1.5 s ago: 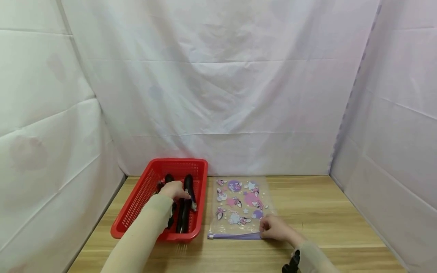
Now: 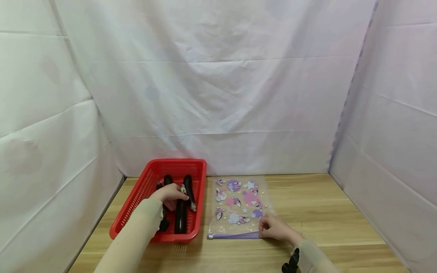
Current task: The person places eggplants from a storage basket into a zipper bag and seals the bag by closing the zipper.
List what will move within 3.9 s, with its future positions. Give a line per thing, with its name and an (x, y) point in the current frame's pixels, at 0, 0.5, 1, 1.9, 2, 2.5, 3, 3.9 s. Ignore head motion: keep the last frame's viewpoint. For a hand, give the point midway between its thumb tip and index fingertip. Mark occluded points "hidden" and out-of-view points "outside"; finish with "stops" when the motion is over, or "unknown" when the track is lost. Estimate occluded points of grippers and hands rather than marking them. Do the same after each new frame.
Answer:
dark purple eggplant: (181, 212) (181, 211) (180, 210) (183, 207) (183, 206) (183, 201) (187, 193) (205, 193)
left hand: (183, 200) (183, 195) (182, 197) (182, 193) (182, 193) (179, 192) (188, 188) (207, 195)

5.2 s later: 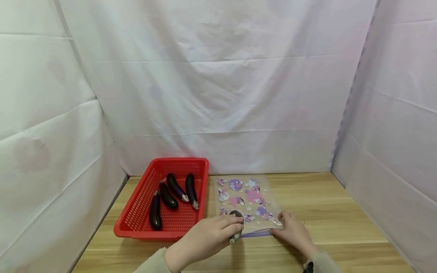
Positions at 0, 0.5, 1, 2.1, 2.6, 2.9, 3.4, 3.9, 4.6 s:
dark purple eggplant: (236, 224) (244, 232) (254, 238) (257, 237) (258, 236) (258, 235) (258, 230) (255, 225) (254, 223)
left hand: (240, 236) (248, 246) (258, 253) (263, 255) (264, 261) (261, 256) (262, 249) (259, 242) (259, 241)

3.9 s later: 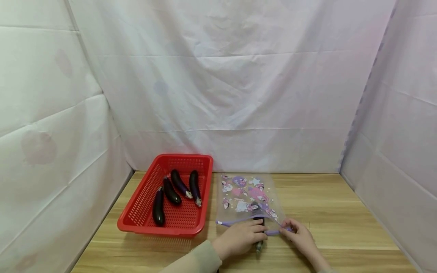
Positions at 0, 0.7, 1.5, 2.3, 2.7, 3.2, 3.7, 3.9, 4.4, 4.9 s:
dark purple eggplant: (259, 224) (257, 223) (257, 221) (260, 219) (263, 212) (267, 206) (268, 201) stops
left hand: (263, 241) (262, 240) (262, 248) (265, 245) (269, 240) (274, 233) (275, 228) (276, 228) (276, 231) (276, 240)

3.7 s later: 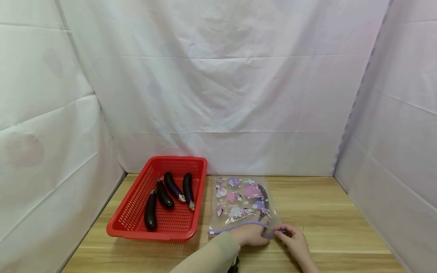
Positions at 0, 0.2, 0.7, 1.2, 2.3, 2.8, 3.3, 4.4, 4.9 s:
left hand: (271, 231) (271, 230) (271, 233) (271, 243) (268, 254) (248, 255) (214, 198) (193, 186) (191, 187)

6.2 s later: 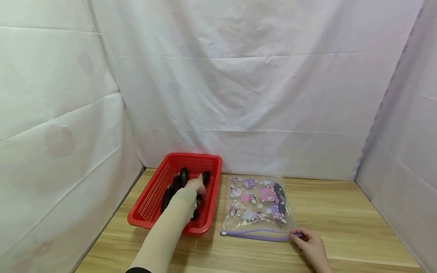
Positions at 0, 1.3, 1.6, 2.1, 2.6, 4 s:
dark purple eggplant: (203, 187) (195, 184) (194, 183) (196, 185) (195, 183) (207, 191)

